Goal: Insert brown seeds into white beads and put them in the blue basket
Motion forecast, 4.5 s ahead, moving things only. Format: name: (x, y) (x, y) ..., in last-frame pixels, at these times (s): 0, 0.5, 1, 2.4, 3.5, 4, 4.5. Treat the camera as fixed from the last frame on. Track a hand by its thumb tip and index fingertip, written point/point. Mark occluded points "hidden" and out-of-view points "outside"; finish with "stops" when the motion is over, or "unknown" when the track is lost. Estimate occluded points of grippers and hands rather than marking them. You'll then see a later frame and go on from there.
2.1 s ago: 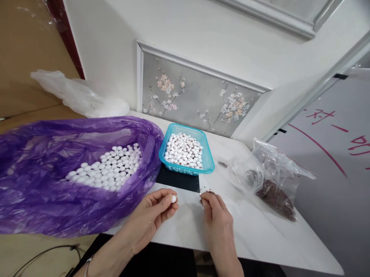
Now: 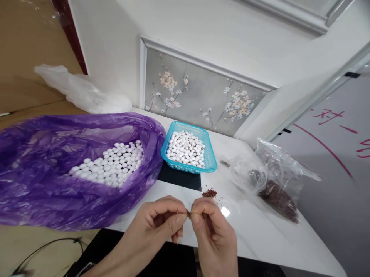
small brown seed: (189, 215) hidden hidden (207, 206) hidden hidden hidden
right hand: (194, 211)/(193, 220) (320, 267)/outside (325, 256)/(315, 257) (213, 211)/(209, 217) (233, 206)/(228, 204) (200, 200)/(196, 202) (199, 208)/(196, 215)

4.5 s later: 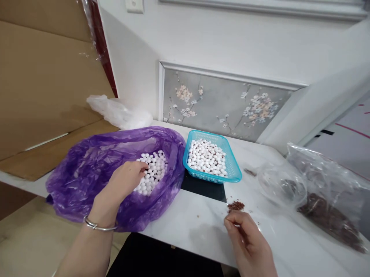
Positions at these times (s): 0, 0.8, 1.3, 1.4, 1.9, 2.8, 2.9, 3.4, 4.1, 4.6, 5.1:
white bead: hidden (200, 193) (206, 203) (206, 202) (206, 203) (204, 195) (204, 196) (204, 201) hidden hidden hidden
small brown seed: hidden hidden hidden hidden (210, 206) (204, 199) (204, 199) hidden hidden hidden hidden
left hand: (143, 173)/(151, 170) (201, 194)/(200, 188) (206, 200)/(208, 196) (207, 200)/(208, 196) (207, 200)/(208, 201) (203, 195)/(205, 193) (206, 199)/(205, 194) (209, 202)/(207, 198) (177, 162)/(180, 151) (157, 166)/(160, 165) (200, 208)/(199, 197)
right hand: (228, 218)/(226, 225) (226, 208)/(222, 211) (215, 205)/(212, 210) (215, 206)/(212, 211) (215, 207)/(212, 212) (225, 205)/(222, 200) (223, 208)/(219, 205) (218, 212)/(213, 210) (212, 217)/(209, 216) (231, 214)/(227, 211) (234, 211)/(228, 210)

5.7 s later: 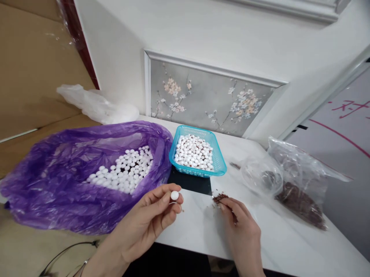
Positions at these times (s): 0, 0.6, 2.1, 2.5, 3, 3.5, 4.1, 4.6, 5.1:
white bead: (175, 195) (185, 207) (186, 212) (183, 198) hidden hidden hidden hidden hidden
white bead: hidden hidden hidden hidden hidden hidden hidden (149, 157) (181, 198)
small brown seed: hidden hidden (189, 217) (182, 200) hidden hidden hidden hidden hidden
left hand: (173, 197)/(176, 190) (187, 210)/(187, 201) (189, 215)/(191, 213) (183, 202)/(185, 195) (190, 189)/(189, 186) (167, 161)/(174, 154) (141, 167)/(149, 166) (149, 160)/(151, 155) (182, 199)/(183, 191)
right hand: (225, 204)/(221, 202) (215, 211)/(213, 213) (191, 210)/(192, 215) (203, 204)/(200, 201) (189, 211)/(184, 212) (184, 216)/(181, 220) (211, 208)/(205, 206) (220, 203)/(215, 203) (228, 205)/(226, 200)

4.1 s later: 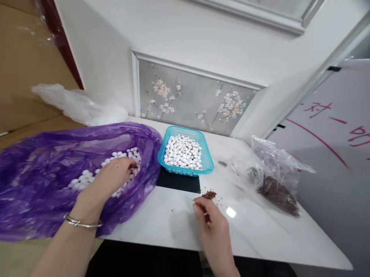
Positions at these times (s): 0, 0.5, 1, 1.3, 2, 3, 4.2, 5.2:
white bead: hidden (136, 160) (167, 199) (172, 200) (176, 207) (176, 209) (173, 177) hidden
small brown seed: hidden hidden hidden hidden (179, 211) (178, 214) (174, 179) hidden
left hand: (129, 170)/(137, 169) (136, 163)/(139, 158) (167, 199)/(170, 192) (170, 198)/(173, 197) (176, 206)/(176, 205) (179, 209)/(179, 208) (164, 177)/(172, 174) (101, 171)/(111, 165)
right hand: (198, 206)/(193, 205) (208, 201)/(203, 201) (214, 202)/(213, 198) (196, 212)/(196, 214) (180, 212)/(180, 218) (180, 208)/(183, 203) (176, 213)/(173, 217) unknown

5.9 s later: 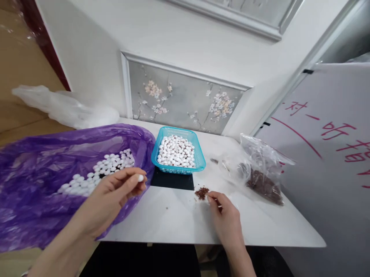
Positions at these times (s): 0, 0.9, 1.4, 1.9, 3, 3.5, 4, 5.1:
white bead: (140, 178) (166, 194) (167, 195) (168, 197) (172, 197) (173, 201) (171, 202) (169, 195)
small brown seed: hidden hidden hidden hidden hidden (176, 202) (173, 206) (169, 198)
left hand: (141, 177)/(143, 176) (167, 193)/(170, 196) (168, 192)/(171, 196) (170, 194)/(173, 197) (174, 197)/(175, 195) (174, 199)/(174, 198) (173, 199)/(173, 198) (170, 196)/(172, 193)
right hand: (210, 197)/(204, 197) (210, 199)/(196, 191) (204, 188)/(197, 190) (205, 183)/(203, 188) (184, 199)/(183, 200) (177, 205)/(179, 206) (174, 205)/(175, 207) (193, 199)/(191, 201)

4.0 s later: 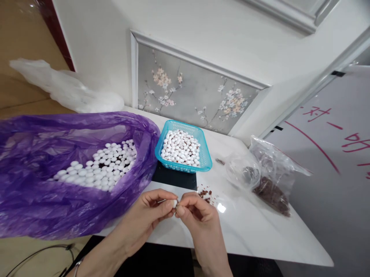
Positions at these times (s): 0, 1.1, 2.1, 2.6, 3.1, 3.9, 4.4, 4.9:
white bead: (175, 203) (172, 196) hidden hidden hidden hidden hidden hidden
white bead: hidden hidden hidden hidden (121, 158) (184, 205) (182, 206) (181, 208)
small brown seed: (176, 208) (172, 199) hidden hidden hidden hidden hidden hidden
small brown seed: hidden hidden hidden hidden hidden (196, 210) (185, 210) (184, 210)
left hand: (176, 201)/(177, 199) (175, 197)/(176, 193) (104, 141)/(108, 133) (107, 172)/(114, 169) (125, 163)/(122, 158) (185, 202)/(187, 201) (184, 204)/(184, 205) (185, 208)/(183, 208)
right hand: (177, 207)/(178, 209) (199, 202)/(196, 203) (207, 204)/(204, 201) (207, 203)/(206, 204) (219, 203)/(213, 202) (199, 208)/(197, 212) (188, 210)/(186, 218) (186, 210)/(185, 218)

